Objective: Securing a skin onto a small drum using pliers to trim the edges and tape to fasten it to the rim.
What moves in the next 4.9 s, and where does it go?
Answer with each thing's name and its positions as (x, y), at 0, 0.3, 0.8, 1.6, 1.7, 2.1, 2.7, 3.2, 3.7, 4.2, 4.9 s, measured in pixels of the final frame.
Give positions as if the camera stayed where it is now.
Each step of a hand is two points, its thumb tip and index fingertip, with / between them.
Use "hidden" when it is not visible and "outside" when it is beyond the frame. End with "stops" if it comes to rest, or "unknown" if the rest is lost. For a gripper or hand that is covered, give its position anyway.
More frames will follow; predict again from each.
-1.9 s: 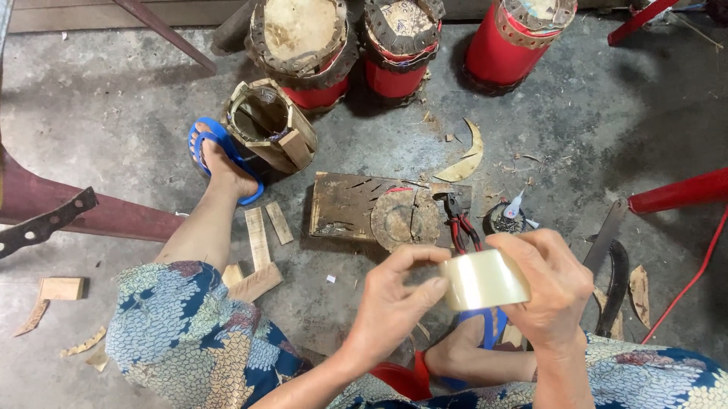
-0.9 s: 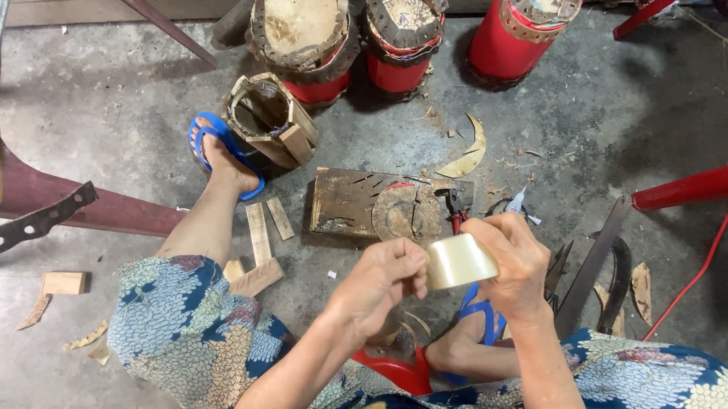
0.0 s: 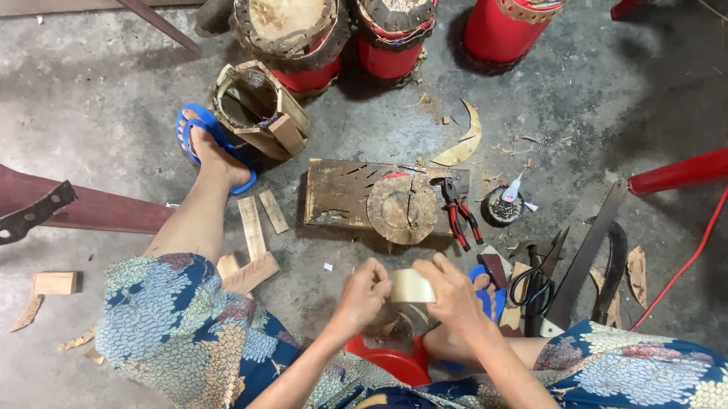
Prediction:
roll of clear tape: (412, 286) (413, 266) (377, 246) (364, 244) (366, 246) (357, 251) (359, 250) (360, 244) (367, 245) (387, 250) (420, 267)
red-handled pliers: (456, 211) (456, 211) (457, 203) (445, 272) (442, 273) (424, 270) stops
left hand: (387, 281)/(385, 282) (390, 268)/(388, 265) (372, 259)/(369, 251) (347, 252)/(346, 245) (345, 252)/(343, 246) (340, 254)/(340, 249) (342, 256)/(341, 251) (343, 257)/(342, 251) (349, 252)/(347, 246) (362, 244)/(351, 236) (369, 195)/(373, 194)
right hand: (424, 282)/(408, 265) (424, 258)/(412, 247) (453, 227)/(477, 205) (419, 289)/(445, 290) (427, 286)/(443, 290) (436, 221)/(448, 214) (419, 209)/(436, 200) (382, 203)/(423, 178) (385, 202)/(417, 179) (411, 278)/(374, 226) (407, 286)/(430, 233)

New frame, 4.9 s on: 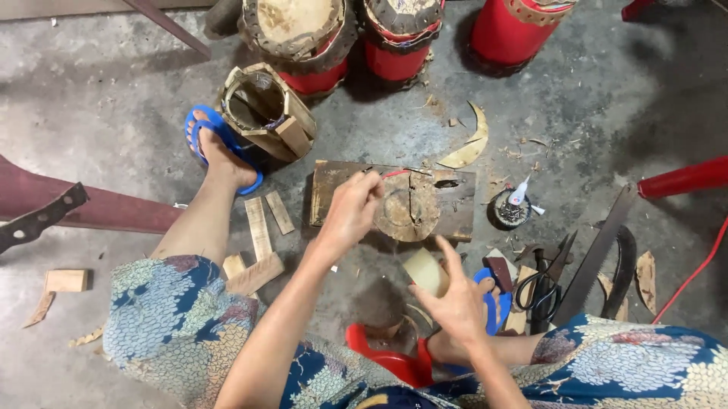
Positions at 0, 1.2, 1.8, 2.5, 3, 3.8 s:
roll of clear tape: (425, 273) (409, 249) (408, 248) (408, 247) (406, 251) (403, 253)
left hand: (375, 201)/(380, 200) (404, 175)/(420, 156) (406, 176)/(410, 165) (417, 207)/(411, 184) (414, 196)/(415, 174) (366, 185)/(353, 178)
right hand: (413, 292)/(436, 239) (395, 243)/(411, 233) (393, 242)/(409, 233) (394, 247)/(410, 233) (389, 255)/(405, 236) (389, 259)/(400, 241)

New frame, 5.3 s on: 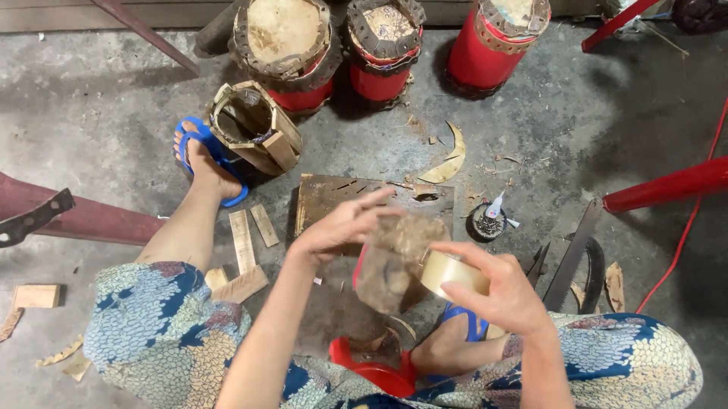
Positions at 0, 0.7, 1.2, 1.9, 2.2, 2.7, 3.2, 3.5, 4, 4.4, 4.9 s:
roll of clear tape: (453, 276) (402, 196) (379, 197) (395, 194) (395, 194) (395, 194) (400, 195) (397, 196) (395, 198) (389, 198) (388, 203)
round drum skin: (396, 259) (387, 214) (378, 217) (385, 217) (385, 217) (385, 217) (389, 221) (386, 223) (379, 225) stops
large black scissors: (537, 266) (537, 266) (537, 266) (537, 266) (537, 266) (543, 284) (539, 293) (469, 271) (411, 251) (416, 219) (400, 188)
left hand: (380, 226)/(394, 186) (374, 217)/(363, 197) (386, 226)/(368, 199) (389, 227)/(371, 204) (389, 227)/(371, 203) (388, 228)/(372, 201) (392, 217)/(387, 196) (395, 210)/(388, 197) (386, 196)/(386, 194) (392, 198)/(384, 199) (368, 217)/(359, 195)
right hand: (451, 294)/(435, 249) (402, 211)/(400, 203) (373, 215)/(371, 193) (511, 281)/(515, 280) (527, 302)/(525, 300) (512, 297)/(530, 304) (522, 297)/(537, 307) (471, 277)/(484, 267) (435, 279)/(450, 269) (417, 233)/(427, 239) (407, 189)/(412, 199)

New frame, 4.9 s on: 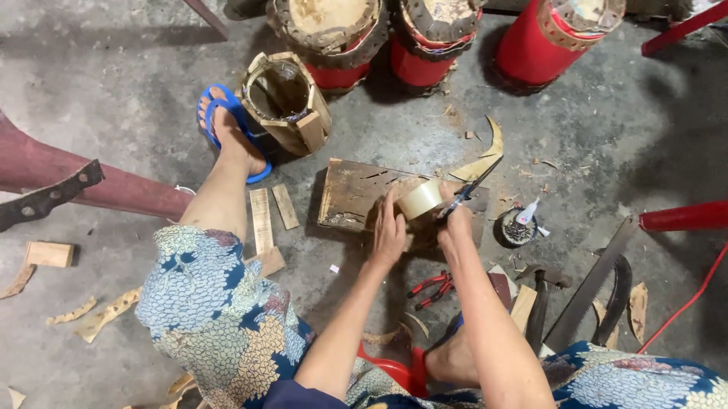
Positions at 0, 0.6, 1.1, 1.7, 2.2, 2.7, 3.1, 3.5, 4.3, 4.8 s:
roll of clear tape: (421, 199) (427, 199) (452, 182) (444, 177) (437, 176) (435, 180) (433, 179) stops
large black scissors: (464, 193) (472, 192) (504, 175) (482, 178) (469, 255) (452, 234) (444, 230) (441, 233) stops
left hand: (403, 212)/(395, 188) (417, 223)/(396, 193) (415, 222)/(394, 194) (439, 200)/(435, 187) (430, 196)/(430, 185) (427, 198)/(429, 184) (426, 196)/(428, 184) (425, 193)/(425, 185) stops
right hand: (445, 187)/(447, 197) (449, 182)/(455, 185) (472, 171)/(480, 179) (457, 178)/(474, 186) (468, 275)/(489, 274) (438, 250)/(472, 236) (429, 241)/(460, 240) (427, 247)/(455, 246) (429, 251)/(464, 243) (431, 248)/(457, 253)

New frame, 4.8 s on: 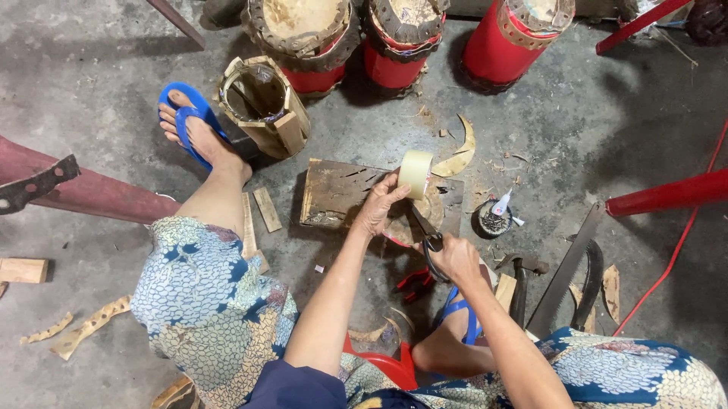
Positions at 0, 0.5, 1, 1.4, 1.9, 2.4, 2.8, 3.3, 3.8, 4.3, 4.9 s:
roll of clear tape: (415, 174) (382, 159) (350, 158) (344, 177) (347, 183) (347, 184) (349, 185) (351, 183) (298, 181) (290, 233) (297, 252)
round drum skin: (411, 219) (412, 213) (403, 203) (394, 210) (396, 211) (396, 211) (396, 211) (396, 211) (398, 215) (401, 220) (416, 235)
large black scissors: (429, 235) (423, 227) (422, 227) (407, 230) (460, 203) (448, 199) (446, 187) (463, 199) stops
left hand: (415, 190)/(415, 183) (384, 168)/(381, 161) (355, 165)/(344, 165) (356, 189)/(341, 188) (366, 199)/(361, 193) (370, 199)/(359, 190) (371, 201)/(358, 190) (371, 203)/(359, 191) (320, 195)/(314, 188) (310, 241)/(304, 241) (309, 255)/(300, 249)
right hand: (418, 247)/(444, 250) (417, 256)/(450, 230) (410, 241)/(427, 246) (400, 253)/(430, 243) (451, 226)/(481, 221) (437, 224)/(464, 227) (425, 211)/(442, 200) (381, 232)/(390, 199) (382, 258)/(385, 212) (429, 214)/(426, 212) (453, 224)/(450, 218)

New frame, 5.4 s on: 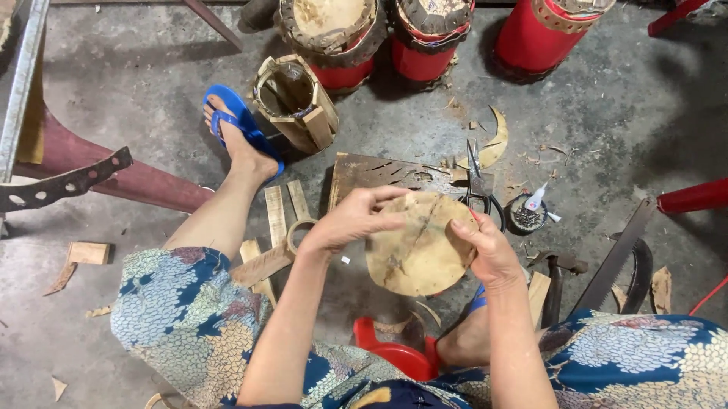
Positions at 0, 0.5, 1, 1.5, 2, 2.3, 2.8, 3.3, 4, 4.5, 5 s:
round drum skin: (421, 243) (431, 261) (440, 276) (445, 281) (446, 250) (436, 215) (545, 186) (560, 201) (599, 179) (584, 183) (542, 175)
wooden stave drum shell: (295, 103) (295, 103) (295, 103) (295, 103) (295, 103) (295, 103) (295, 103) (293, 105) (369, 121) (420, 177) (429, 174)
left hand: (400, 223)/(406, 195) (425, 230)/(422, 217) (437, 220)/(437, 205) (445, 223)/(439, 212) (422, 201)/(426, 204) (397, 178)/(403, 186) (272, 110)/(253, 128) (288, 113)/(282, 118) (346, 146)/(342, 131) (403, 182)/(377, 165) (435, 223)/(424, 195)
right hand: (453, 218)/(450, 213) (446, 229)/(449, 215) (449, 237)/(451, 225) (448, 244)/(451, 231) (460, 225)/(465, 197) (455, 214)/(461, 201) (561, 207)/(577, 202) (577, 223)/(588, 220) (611, 212)/(615, 191) (607, 208)/(605, 200) (569, 194)/(564, 182)

